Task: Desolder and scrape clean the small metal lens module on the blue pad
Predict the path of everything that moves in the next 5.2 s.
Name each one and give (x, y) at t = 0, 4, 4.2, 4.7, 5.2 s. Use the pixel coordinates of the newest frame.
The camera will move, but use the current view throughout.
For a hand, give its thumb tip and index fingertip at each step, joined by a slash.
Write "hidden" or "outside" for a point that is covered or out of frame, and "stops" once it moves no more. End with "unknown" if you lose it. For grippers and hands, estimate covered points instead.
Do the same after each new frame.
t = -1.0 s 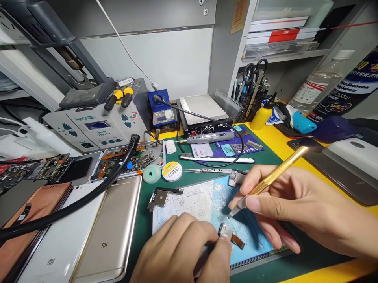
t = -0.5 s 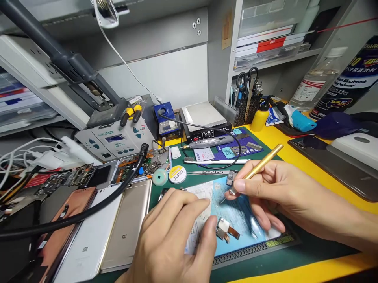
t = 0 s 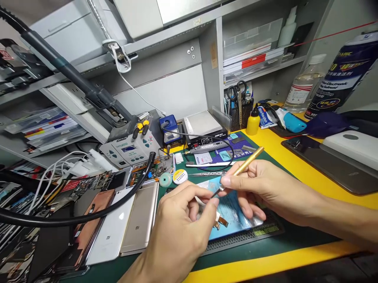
small metal lens module with orange flex cable: (218, 219) (218, 219) (218, 219) (218, 219) (213, 213)
left hand: (213, 198)/(218, 204) (198, 251)/(193, 244) (208, 234)/(216, 238) (220, 222)/(211, 218) (210, 224)/(217, 214)
right hand: (218, 184)/(223, 195) (212, 184)/(223, 186) (213, 184)/(223, 185) (213, 185)/(224, 186) (214, 184)/(225, 188)

